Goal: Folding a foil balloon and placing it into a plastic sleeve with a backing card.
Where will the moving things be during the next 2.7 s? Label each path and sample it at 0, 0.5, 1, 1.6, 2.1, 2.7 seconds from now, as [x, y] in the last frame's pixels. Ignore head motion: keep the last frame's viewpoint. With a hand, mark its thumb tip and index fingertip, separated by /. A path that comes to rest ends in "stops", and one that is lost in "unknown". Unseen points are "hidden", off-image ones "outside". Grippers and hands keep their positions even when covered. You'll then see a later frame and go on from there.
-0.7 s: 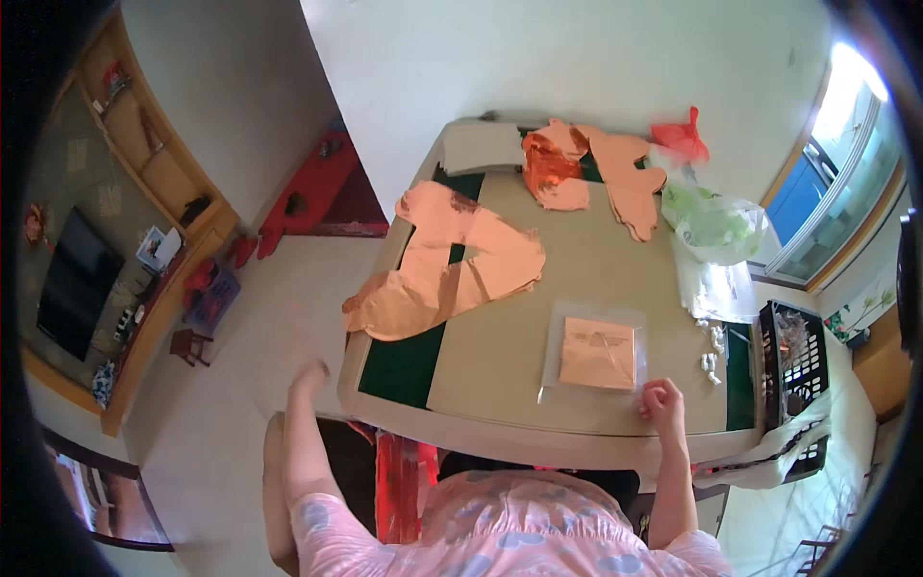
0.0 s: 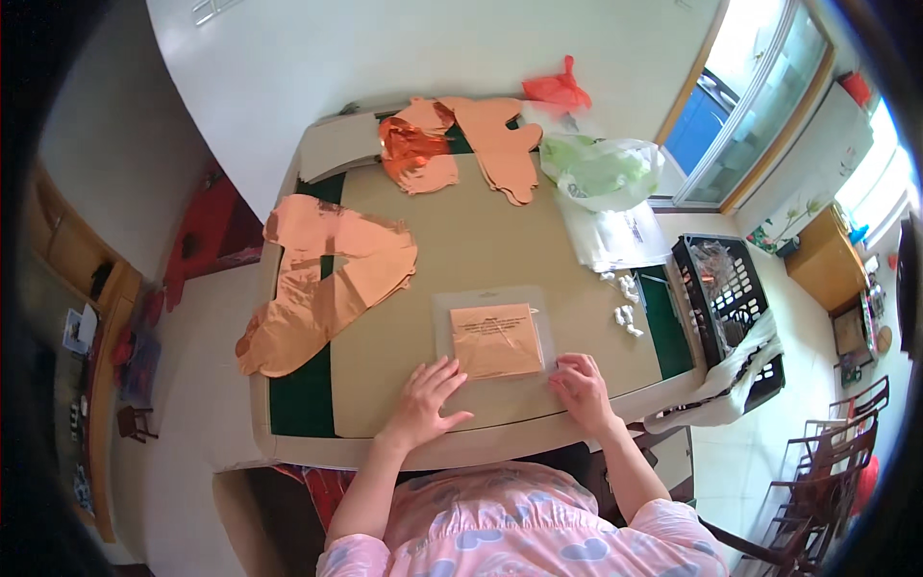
left hand: [465, 411]/[461, 378] [462, 393]/[456, 394] [459, 393]/[454, 391] [448, 385]/[449, 374] [496, 402]/[497, 376] [497, 400]/[498, 374]
right hand: [559, 383]/[559, 377] [553, 372]/[558, 368] [553, 374]/[561, 370] [569, 367]/[568, 347] [514, 400]/[506, 372] [546, 385]/[541, 363]

